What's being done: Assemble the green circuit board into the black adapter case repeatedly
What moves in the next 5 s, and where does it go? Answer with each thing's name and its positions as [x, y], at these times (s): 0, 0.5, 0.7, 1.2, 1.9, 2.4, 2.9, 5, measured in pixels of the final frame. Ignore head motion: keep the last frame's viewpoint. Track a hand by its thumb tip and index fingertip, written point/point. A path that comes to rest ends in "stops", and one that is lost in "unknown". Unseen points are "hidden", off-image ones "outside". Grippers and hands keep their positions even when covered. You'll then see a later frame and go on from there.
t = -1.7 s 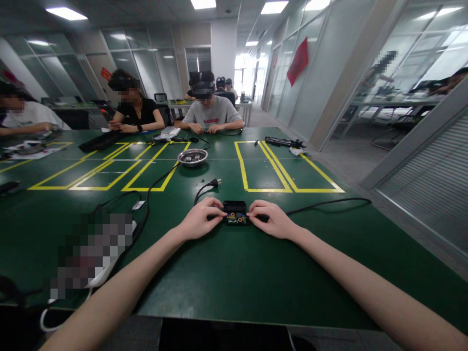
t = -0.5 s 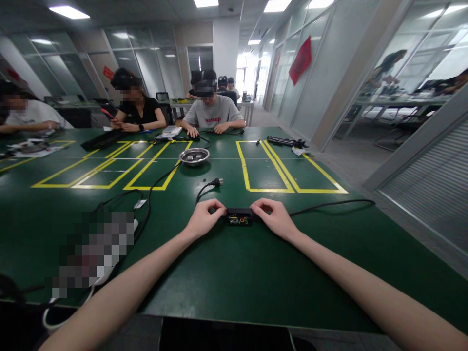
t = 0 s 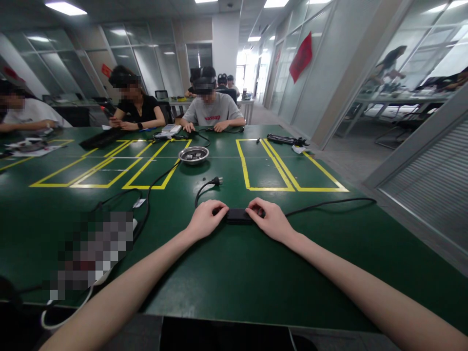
black adapter case top cover: [238, 214] [240, 213] [241, 213] [241, 219] [243, 219] [247, 219] [245, 221] [328, 173]
black adapter case bottom shell: [238, 221] [240, 220] [241, 220] [241, 225] [243, 225] [246, 225] [245, 226] [326, 177]
left hand: [227, 209]/[228, 213] [235, 215]/[231, 216] [238, 220]/[231, 217] [238, 231]/[233, 222] [238, 232]/[243, 208] [241, 228]/[242, 217] [242, 230]/[240, 220] [236, 233]/[244, 225]
right hand: [247, 211]/[248, 215] [244, 213]/[242, 215] [242, 218]/[243, 218] [242, 232]/[238, 220] [243, 218]/[239, 215] [246, 223]/[242, 216] [242, 231]/[241, 223] [319, 177]/[325, 174]

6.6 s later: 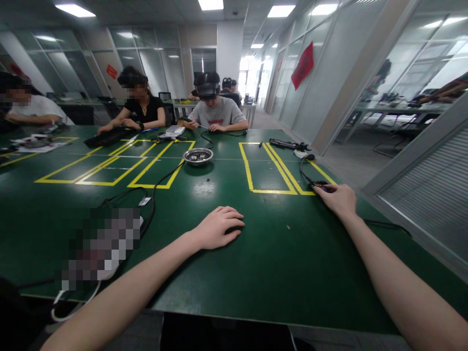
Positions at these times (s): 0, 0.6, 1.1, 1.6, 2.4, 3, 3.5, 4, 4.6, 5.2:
green circuit board with attached cord: [319, 186] [313, 186] [312, 188] [312, 190] [249, 227] [246, 225] [241, 220] [242, 216] [241, 222] [239, 221]
black adapter case top cover: [330, 188] hidden hidden [318, 191] [250, 224] [242, 212] [237, 207] stops
black adapter case bottom shell: [319, 192] hidden hidden [302, 192] [252, 243] [252, 243] [252, 243] [252, 243] [243, 227] [240, 226]
left hand: [240, 233]/[245, 230] [240, 234]/[245, 231] [240, 234]/[244, 231] [240, 234]/[244, 232] [244, 248]/[244, 224] [234, 237]/[241, 222] [231, 228]/[242, 216] [226, 219]/[230, 217] [227, 223]/[229, 224] [225, 223]/[226, 227]

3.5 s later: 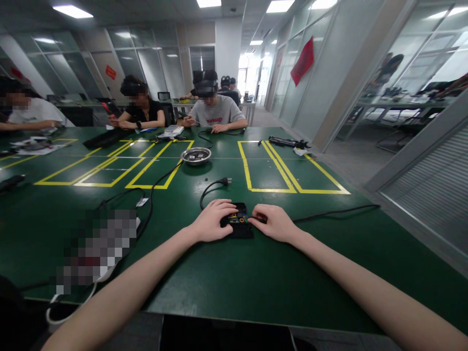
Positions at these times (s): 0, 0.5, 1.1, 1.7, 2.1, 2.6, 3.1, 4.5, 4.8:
black adapter case top cover: [235, 208] [235, 208] [235, 208] [235, 208] [235, 208] [236, 206] [237, 208] [242, 220] [242, 221]
black adapter case bottom shell: [240, 232] [240, 232] [239, 228] [237, 226] [237, 223] [237, 224] [237, 224] [242, 226] [242, 227]
left hand: [229, 227]/[241, 216] [224, 218]/[228, 216] [225, 223]/[228, 224] [223, 223]/[224, 226] [222, 216]/[225, 219] [223, 209]/[225, 207] [223, 210]/[223, 210] [240, 235]/[228, 223] [237, 230]/[233, 222]
right hand: [248, 220]/[258, 224] [251, 215]/[257, 221] [251, 223]/[249, 225] [253, 227]/[247, 227] [249, 222]/[245, 223] [247, 210]/[245, 210] [247, 209]/[248, 212] [243, 235]/[241, 221] [244, 230]/[240, 222]

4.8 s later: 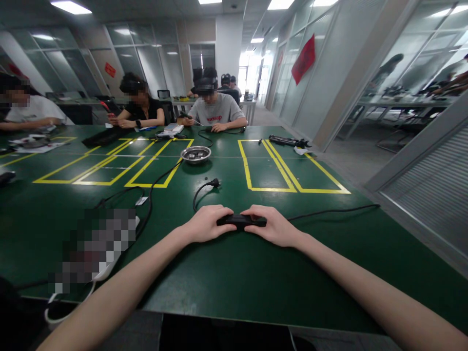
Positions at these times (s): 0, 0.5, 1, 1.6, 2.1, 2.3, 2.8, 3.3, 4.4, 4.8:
black adapter case top cover: [241, 220] [240, 221] [242, 217] [243, 218] [242, 219] [244, 219] [245, 214] [323, 169] [324, 180] [330, 184]
black adapter case bottom shell: [241, 226] [240, 227] [242, 224] [243, 224] [242, 225] [245, 225] [244, 220] [320, 172] [321, 190] [320, 190]
left hand: [236, 229]/[232, 221] [244, 235]/[235, 223] [235, 223]/[242, 216] [242, 228]/[241, 216] [242, 231]/[241, 214] [236, 227]/[239, 214] [238, 225]/[243, 206] [234, 232]/[247, 211] [235, 232]/[246, 218] [235, 232]/[245, 217]
right hand: [244, 229]/[239, 221] [238, 227]/[239, 223] [247, 222]/[235, 215] [244, 229]/[237, 216] [245, 227]/[239, 219] [245, 231]/[239, 218] [248, 223]/[240, 212] [316, 171]/[322, 166] [328, 179]/[325, 183] [335, 182]/[334, 179]

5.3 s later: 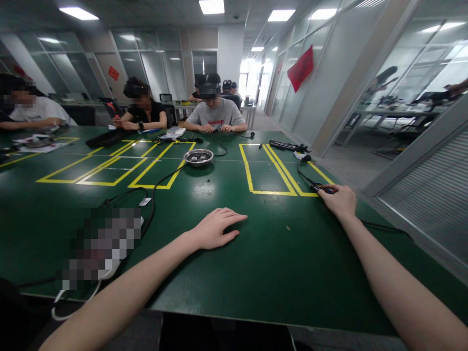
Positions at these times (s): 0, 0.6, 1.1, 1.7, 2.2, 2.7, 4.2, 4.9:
green circuit board with attached cord: [323, 189] [321, 190] [331, 188] [292, 193] [246, 235] [251, 223] [241, 220] [240, 231]
black adapter case top cover: [330, 190] [331, 191] [336, 188] [297, 193] [249, 231] [237, 214] [238, 207] [238, 207]
black adapter case bottom shell: [321, 194] [321, 194] [318, 192] [283, 197] [247, 235] [247, 235] [247, 235] [243, 234]
left hand: [237, 234]/[248, 220] [237, 234]/[248, 221] [237, 234]/[247, 224] [238, 234]/[246, 223] [244, 256]/[237, 237] [233, 236]/[241, 213] [228, 222]/[228, 221] [225, 233]/[226, 232]
right hand: [318, 191]/[322, 188] [314, 191]/[320, 189] [322, 190]/[328, 186] [288, 199]/[289, 193] [249, 245]/[239, 235] [257, 224]/[261, 226] [249, 220]/[251, 223] [254, 230]/[254, 232]

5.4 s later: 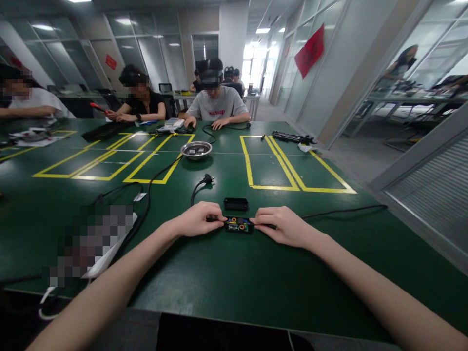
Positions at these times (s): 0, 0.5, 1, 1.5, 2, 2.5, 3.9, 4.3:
black adapter case top cover: [236, 204] [236, 204] [236, 204] [237, 203] [238, 206] [237, 214] stops
left hand: [224, 225]/[221, 230] [223, 218]/[219, 226] [221, 205]/[224, 203] [223, 204]/[225, 203] [222, 205]/[224, 206] [227, 218]/[222, 219] [238, 230]/[233, 221] [235, 228]/[234, 217]
right hand: [255, 227]/[250, 230] [252, 222]/[251, 225] [249, 207]/[247, 207] [249, 205]/[249, 206] [249, 206]/[250, 209] [251, 222]/[252, 220] [242, 227]/[239, 221] [243, 224]/[238, 217]

